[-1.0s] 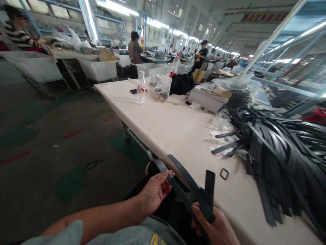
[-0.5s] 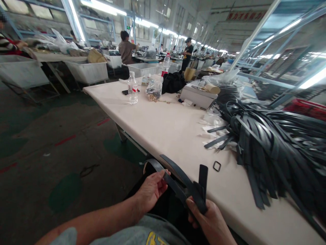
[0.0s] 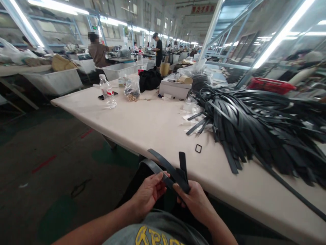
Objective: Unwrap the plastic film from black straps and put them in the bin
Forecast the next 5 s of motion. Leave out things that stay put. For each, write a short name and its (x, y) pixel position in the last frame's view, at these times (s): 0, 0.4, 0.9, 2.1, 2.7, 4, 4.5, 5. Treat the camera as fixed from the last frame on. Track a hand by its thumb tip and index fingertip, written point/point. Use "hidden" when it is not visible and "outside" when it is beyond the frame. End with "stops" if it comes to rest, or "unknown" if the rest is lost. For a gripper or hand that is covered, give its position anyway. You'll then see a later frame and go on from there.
black strap in clear film: (157, 171) (156, 170) (158, 175) (208, 205) (243, 238) hidden hidden hidden
bunch of black straps: (181, 180) (206, 177) (171, 200) (262, 192) outside hidden (231, 210) (288, 201)
black strap: hidden hidden hidden hidden hidden hidden (220, 203) (257, 185)
left hand: (162, 173)/(164, 174) (159, 171)/(162, 171) (159, 174)/(163, 171) (210, 197)/(211, 202) (230, 243)/(226, 244) (209, 214)/(204, 211) (226, 211)/(224, 210) (193, 138)/(191, 141)
right hand: (173, 183)/(177, 196) (188, 182)/(184, 177) (173, 189)/(169, 188) (237, 184)/(220, 176) outside/(302, 233) outside (222, 211)/(208, 225) (261, 183)/(245, 181)

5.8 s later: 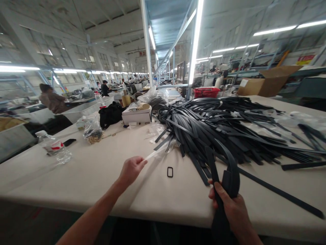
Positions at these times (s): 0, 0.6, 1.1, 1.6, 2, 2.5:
bunch of black straps: (231, 182) (162, 204) (183, 209) (187, 213) outside outside
black strap: (215, 178) (146, 204) (161, 201) (168, 208) (210, 232) outside
clear plastic film sleeve: (154, 154) (162, 188) (170, 193) (178, 228) (179, 203) (176, 194)
left hand: (146, 161)/(144, 167) outside (154, 209)/(173, 232) outside outside (201, 238)/(200, 244)
right hand: (213, 181)/(210, 183) (155, 216)/(157, 225) (172, 219)/(173, 228) (177, 224)/(175, 229) outside outside

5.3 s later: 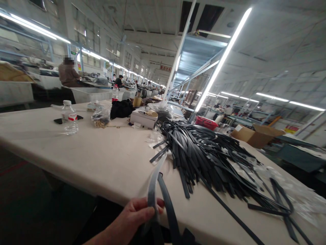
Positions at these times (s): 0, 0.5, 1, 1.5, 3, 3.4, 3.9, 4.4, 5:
bunch of black straps: hidden hidden (117, 222) (137, 225) (175, 217) (202, 211) (219, 233) hidden hidden
black strap: (152, 197) (119, 206) (89, 214) (106, 217) outside (151, 236) outside outside outside
clear plastic film sleeve: (157, 174) (121, 193) (83, 213) (92, 209) outside (149, 238) outside outside outside

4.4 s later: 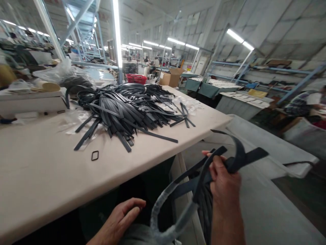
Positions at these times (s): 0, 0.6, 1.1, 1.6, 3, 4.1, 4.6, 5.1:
bunch of black straps: (236, 160) (233, 168) (234, 186) (235, 208) (107, 190) hidden hidden (134, 141)
black strap: (171, 231) (198, 181) hidden hidden hidden hidden hidden hidden
clear plastic film sleeve: (166, 235) (187, 180) hidden hidden hidden hidden hidden hidden
left hand: (140, 208)/(146, 208) (132, 213)/(136, 207) (131, 213)/(134, 207) (132, 211)/(134, 206) (90, 175)/(93, 179) unknown
right hand: (213, 155)/(209, 156) (224, 164)/(224, 167) unknown

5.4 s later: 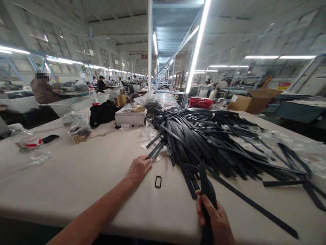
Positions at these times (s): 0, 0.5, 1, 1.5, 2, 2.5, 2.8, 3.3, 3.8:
bunch of black straps: (208, 192) (209, 195) (209, 198) (209, 200) (191, 211) (169, 202) (177, 202) (193, 218) outside
clear plastic film sleeve: (154, 154) (153, 159) (156, 158) (142, 191) (143, 193) (155, 196) (161, 194) (165, 193) (167, 198)
clear plastic film sleeve: hidden hidden hidden (136, 201) (128, 209) (138, 215) (147, 202) (159, 209) (159, 209)
left hand: (152, 165)/(154, 161) (147, 167)/(149, 166) (149, 168)/(150, 170) (121, 223)/(120, 226) (127, 221)/(128, 226) outside (157, 231)/(157, 219) (173, 235)/(167, 242) (177, 226)/(172, 235)
right hand: (203, 194)/(197, 194) (203, 194)/(197, 194) (205, 195)/(198, 194) (204, 195)/(199, 194) (185, 216)/(180, 218) (156, 208)/(161, 195) (165, 208)/(168, 196) (187, 223)/(182, 214) outside

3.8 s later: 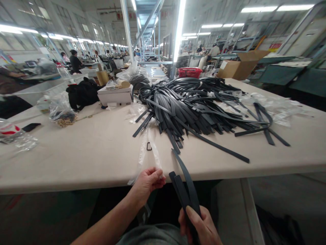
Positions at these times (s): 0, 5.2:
bunch of black straps: (188, 201) (162, 132)
clear plastic film sleeve: (141, 157) (132, 171)
right hand: (186, 204)/(180, 225) (153, 138)/(154, 136)

